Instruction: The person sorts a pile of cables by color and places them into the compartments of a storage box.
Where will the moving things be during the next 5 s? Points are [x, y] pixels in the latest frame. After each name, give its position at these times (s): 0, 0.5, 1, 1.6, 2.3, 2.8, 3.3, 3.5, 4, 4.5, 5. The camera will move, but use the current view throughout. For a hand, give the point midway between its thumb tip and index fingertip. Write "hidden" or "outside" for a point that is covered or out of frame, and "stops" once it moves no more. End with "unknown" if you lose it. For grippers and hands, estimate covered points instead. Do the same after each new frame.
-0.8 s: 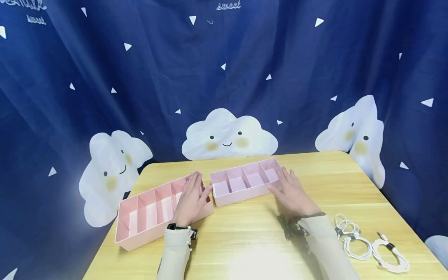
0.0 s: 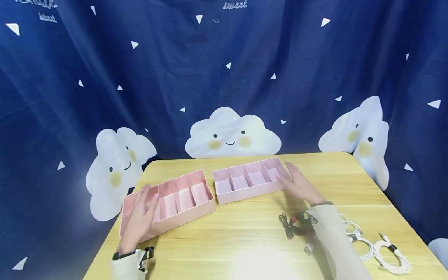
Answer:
pink five-compartment storage box: [169, 207] [169, 207] [169, 207] [171, 206] [174, 203] [179, 199] [183, 196] [186, 195] [194, 190] [199, 188] [202, 187]
lilac four-compartment storage box: [251, 180] [251, 180] [250, 180] [251, 180] [252, 180] [255, 181] [260, 182] [262, 182] [270, 182] [276, 183] [281, 184]
left hand: [150, 190] [124, 204] [119, 209] [121, 209] [126, 206] [132, 200] [139, 195] [142, 193] [153, 186] [159, 182] [164, 180]
right hand: [282, 168] [280, 168] [275, 174] [278, 175] [280, 174] [283, 175] [288, 176] [290, 176] [299, 179] [306, 180] [310, 182]

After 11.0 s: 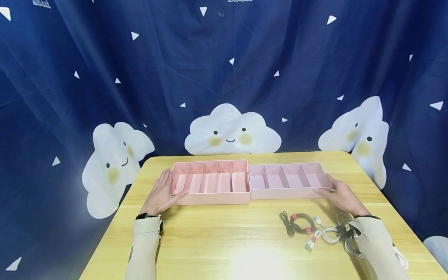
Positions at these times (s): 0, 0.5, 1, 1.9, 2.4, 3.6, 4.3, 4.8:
right hand: [321, 182] [321, 182] [322, 182] [330, 181] [338, 186] [340, 208] [340, 219] [336, 226]

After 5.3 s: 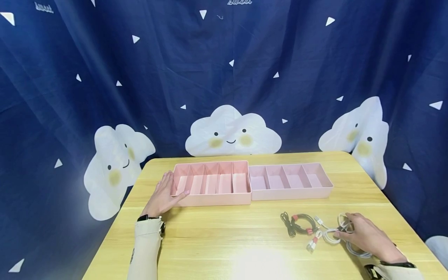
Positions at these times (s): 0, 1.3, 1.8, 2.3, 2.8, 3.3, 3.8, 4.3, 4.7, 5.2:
thin white looped cable with black tie: [340, 229] [342, 229] [342, 228] [343, 228] [342, 226] [340, 223] [336, 218] [330, 212] [324, 210] [318, 205]
right hand: [339, 227] [342, 225] [342, 226] [344, 224] [343, 222] [342, 218] [337, 214] [331, 209] [324, 205] [318, 201]

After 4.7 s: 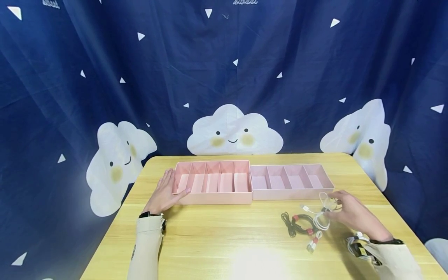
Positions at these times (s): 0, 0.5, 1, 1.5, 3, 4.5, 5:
thin white looped cable with black tie: [325, 210] [319, 205] [315, 202] [312, 198] [306, 192] [298, 183] [295, 182]
right hand: [325, 206] [319, 202] [316, 198] [313, 195] [305, 188] [297, 178] [296, 177]

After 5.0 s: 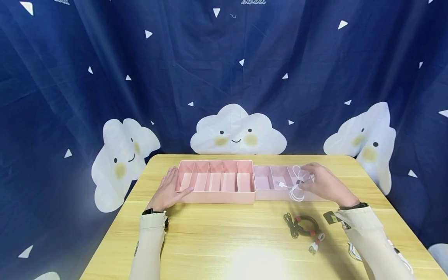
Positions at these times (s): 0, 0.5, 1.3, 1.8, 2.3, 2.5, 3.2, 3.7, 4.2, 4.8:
thin white looped cable with black tie: [299, 183] [296, 181] [290, 177] [285, 175] [279, 172] [278, 172] [270, 171] [264, 170] [258, 171] [252, 174]
right hand: [300, 178] [297, 175] [292, 172] [287, 169] [280, 167] [278, 166] [271, 166] [264, 166] [259, 167] [252, 170]

